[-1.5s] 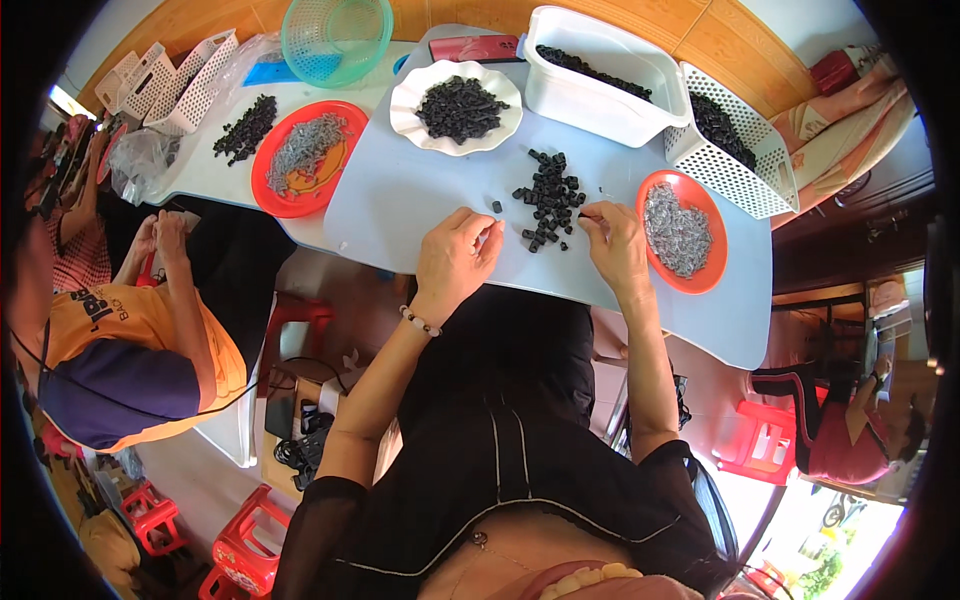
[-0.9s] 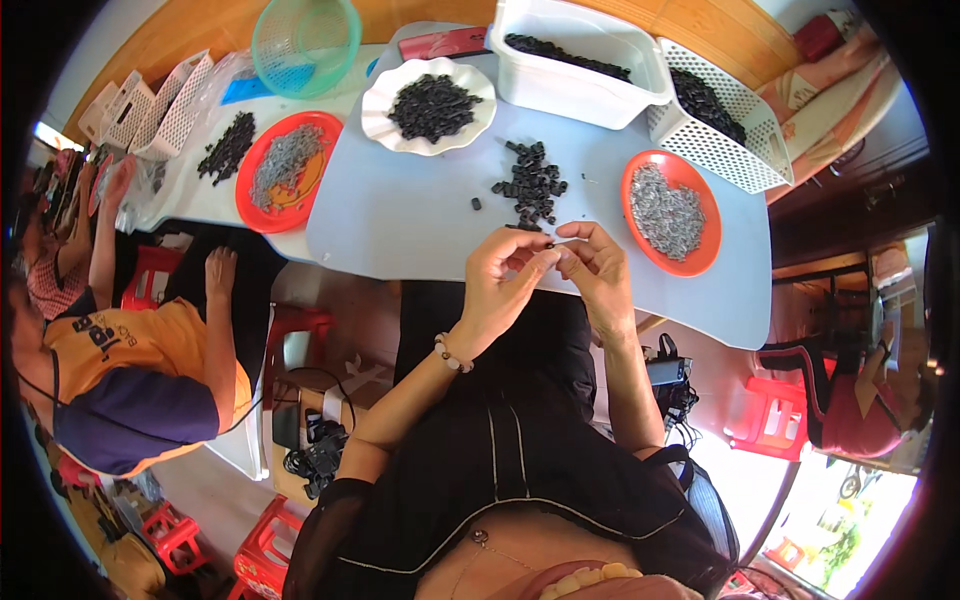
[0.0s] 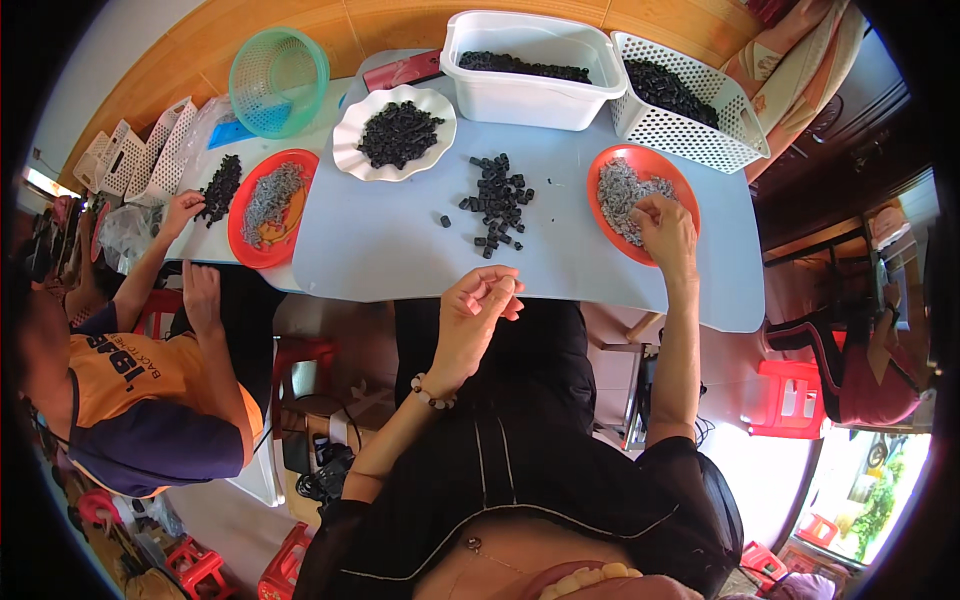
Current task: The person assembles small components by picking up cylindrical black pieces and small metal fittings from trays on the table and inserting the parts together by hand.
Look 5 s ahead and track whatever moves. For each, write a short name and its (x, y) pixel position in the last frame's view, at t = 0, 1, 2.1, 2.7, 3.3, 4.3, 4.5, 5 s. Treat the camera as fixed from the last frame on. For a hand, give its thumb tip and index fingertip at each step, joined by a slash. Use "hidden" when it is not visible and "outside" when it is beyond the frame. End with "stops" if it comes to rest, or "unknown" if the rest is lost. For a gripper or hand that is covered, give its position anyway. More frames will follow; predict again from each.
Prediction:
small black cylindrical piece: hidden (551, 270) (517, 252) (521, 259) (525, 266) (521, 283) (519, 286) (512, 292)
small metal fitting: hidden (585, 246) (526, 251) (538, 253) (549, 255) (547, 267) (527, 278) hidden
left hand: (509, 282)/(516, 273) (551, 279)/(552, 262) (512, 253)/(522, 262) (515, 248)/(512, 239) (521, 253)/(526, 268) (512, 260)/(534, 259) (510, 263)/(532, 259) (501, 269)/(523, 264)
right hand: (639, 212)/(643, 207) (602, 239)/(595, 251) (526, 257)/(523, 241) (524, 233)/(527, 246) (552, 253)/(558, 252) (553, 259)/(553, 259) (536, 276)/(537, 273) (530, 281)/(528, 278)

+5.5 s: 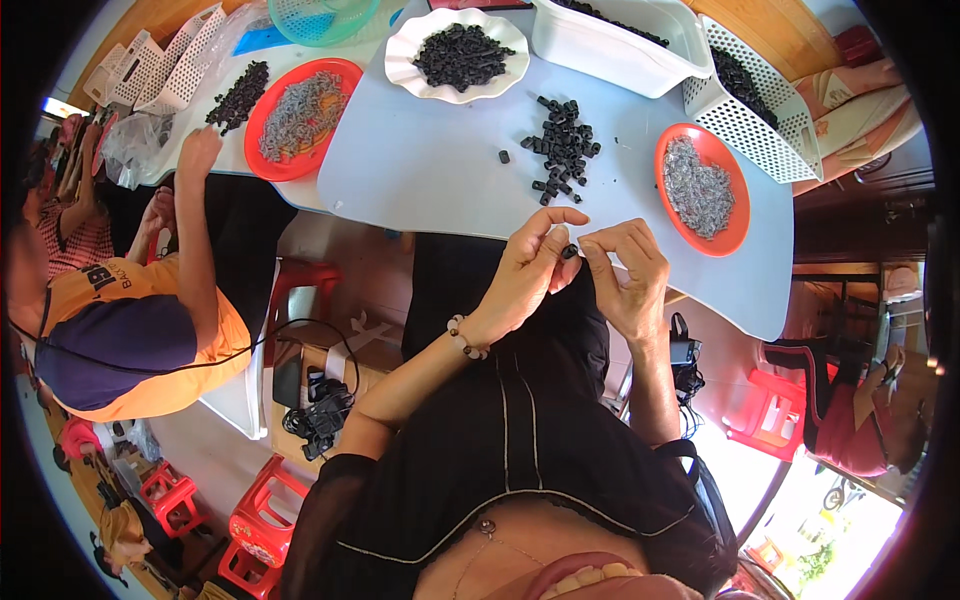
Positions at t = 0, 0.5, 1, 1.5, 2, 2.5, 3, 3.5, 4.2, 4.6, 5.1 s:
small black cylindrical piece: (569, 252) (564, 255) (567, 260) (547, 261) (540, 256) (548, 253) hidden hidden hidden hidden (537, 260)
small black cylindrical piece: hidden hidden hidden hidden hidden hidden hidden hidden hidden (603, 223) (572, 253)
left hand: (565, 225)/(585, 224) (560, 231)/(582, 231) (559, 255)/(563, 248) (553, 270)/(549, 257) (543, 266)/(540, 251) (548, 262)/(550, 252) (523, 258)/(527, 251) (507, 259)/(514, 253) (509, 264)/(513, 259) (524, 274)/(525, 265) (539, 270)/(539, 252)
right hand: (591, 247)/(592, 243) (587, 257)/(585, 238) (579, 261)/(579, 253) (562, 259)/(560, 253) (584, 200)/(588, 195) (599, 210)/(600, 204) (590, 218)/(592, 211) (588, 213)/(592, 209) (598, 216)/(598, 209) (610, 223)/(610, 215) (582, 249)/(573, 244)

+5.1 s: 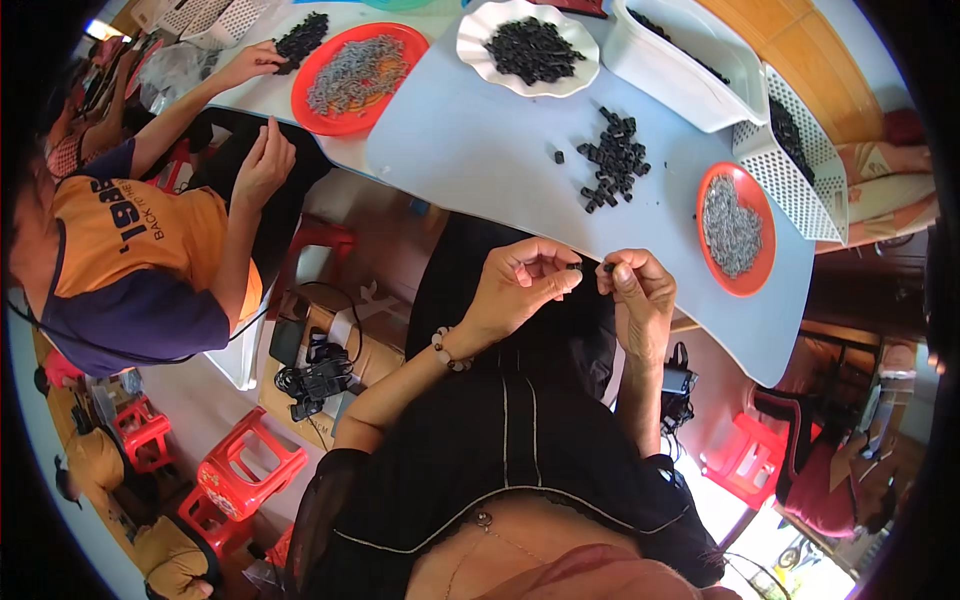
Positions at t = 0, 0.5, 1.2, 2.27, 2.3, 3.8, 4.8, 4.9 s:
small black cylindrical piece: (574, 267) (587, 280) (598, 284) (592, 300) (591, 299) (603, 293) (667, 230) hidden
small black cylindrical piece: (609, 267) (599, 283) (608, 286) hidden hidden (608, 294) (673, 232) hidden
left hand: (575, 277)/(577, 259) (584, 294)/(587, 273) (596, 294)/(600, 278) (583, 295)/(597, 289) (584, 295)/(597, 289) (599, 299)/(607, 283) (588, 287)/(595, 276) (584, 290)/(592, 280)
right hand: (621, 265)/(611, 258) (612, 277)/(602, 276) (623, 278)/(616, 290) (598, 296)/(602, 304) (597, 295)/(601, 301) (626, 291)/(594, 287) (682, 236)/(674, 235) (751, 193)/(746, 188)

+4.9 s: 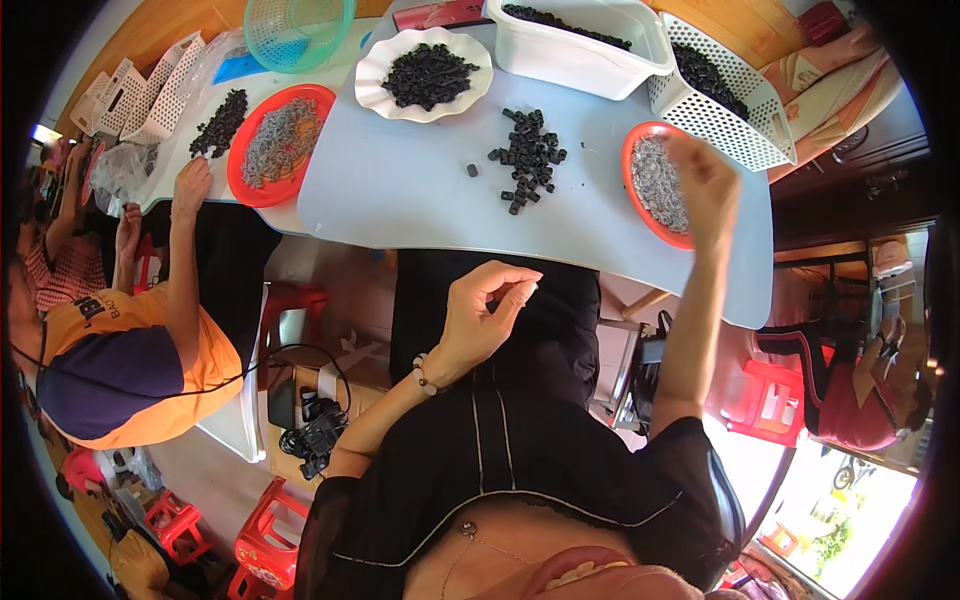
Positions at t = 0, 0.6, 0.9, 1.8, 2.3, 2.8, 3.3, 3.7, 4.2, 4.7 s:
small black cylindrical piece: hidden hidden hidden hidden (563, 252) (573, 254) (583, 257) (581, 261) (564, 260) (553, 258)
small metal fitting: hidden hidden hidden hidden hidden hidden (659, 216) (584, 256) (568, 255) (557, 252)
left hand: (529, 288)/(536, 276) (529, 296)/(537, 290) (533, 293)/(538, 287) (543, 254)/(545, 231) (563, 259)/(566, 246) (576, 276)/(577, 263) (577, 261)/(585, 253) (574, 263)/(584, 252) (558, 262)/(569, 253) (542, 257)/(557, 250)
right hand: (676, 145)/(671, 142) (589, 171)/(588, 163) (569, 175)/(565, 164) (563, 245)/(566, 237) (656, 223)/(661, 217) (689, 223)/(691, 222) (668, 221)/(664, 214) (592, 254)/(593, 247) (568, 253)/(571, 248) (563, 246)/(560, 242)

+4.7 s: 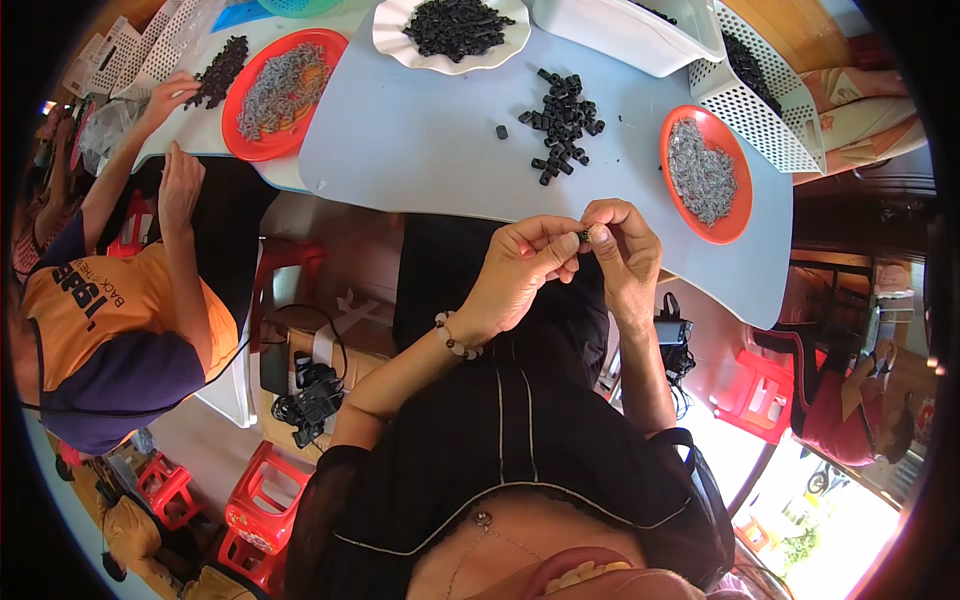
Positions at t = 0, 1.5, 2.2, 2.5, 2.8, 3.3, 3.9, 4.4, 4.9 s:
small black cylindrical piece: (582, 238) (581, 247) (556, 232) (536, 220) (532, 209) (533, 211) (540, 215) stops
left hand: (571, 237)/(586, 230) (566, 240)/(578, 237) (551, 238)/(559, 229) (529, 228)/(536, 219) (520, 212)/(530, 209) (522, 213)/(533, 211) (532, 220)/(540, 211) (536, 223)/(543, 211) (534, 229)/(540, 219)
right hand: (593, 226)/(590, 222) (592, 229)/(607, 211) (587, 191)/(588, 183) (602, 165)/(602, 157) (612, 145)/(612, 138) (610, 135)/(609, 128) (591, 122)/(593, 118) (587, 123)/(590, 117) (588, 113)/(592, 110)

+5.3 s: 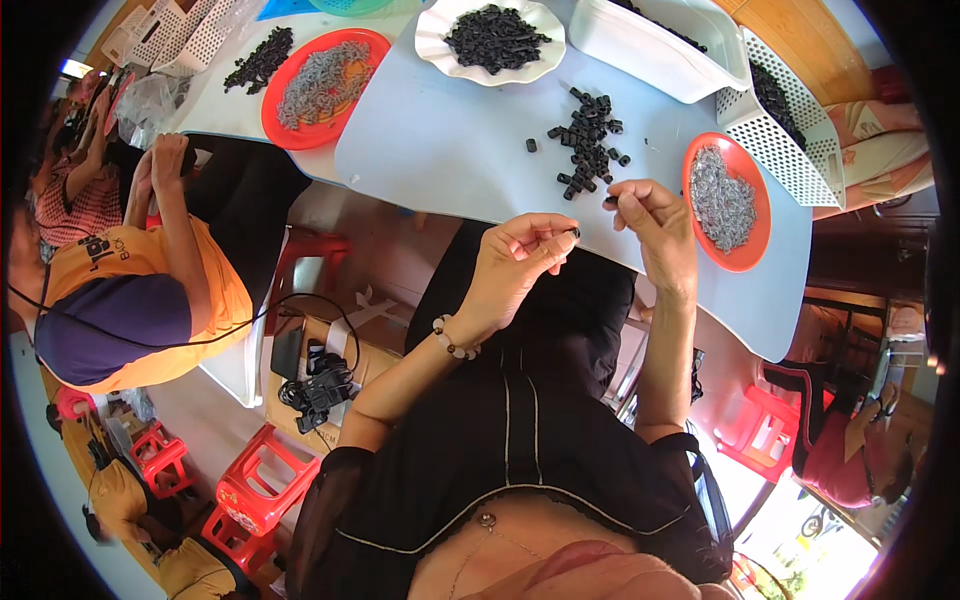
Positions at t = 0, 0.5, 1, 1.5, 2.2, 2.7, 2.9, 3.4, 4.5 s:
small black cylindrical piece: (576, 232) (598, 245) (601, 267) (596, 271) (591, 270) (584, 287) (582, 287) (592, 282) (581, 263)
small black cylindrical piece: (610, 202) (615, 250) (610, 269) (606, 275) (599, 275) (591, 289) (593, 287) (599, 282) (588, 263)
left hand: (571, 240)/(577, 227) (596, 254)/(599, 237) (596, 275)/(600, 255) (586, 276)/(590, 259) (583, 277)/(587, 262) (572, 283)/(582, 277) (573, 282)/(580, 277) (589, 279)/(591, 270) (572, 267)/(581, 252)
right hand: (620, 196)/(612, 193) (620, 256)/(620, 243) (612, 273)/(616, 260) (610, 275)/(610, 271) (606, 277)/(605, 274) (592, 290)/(597, 288) (586, 290)/(590, 288) (620, 279)/(578, 266) (614, 252)/(576, 256)

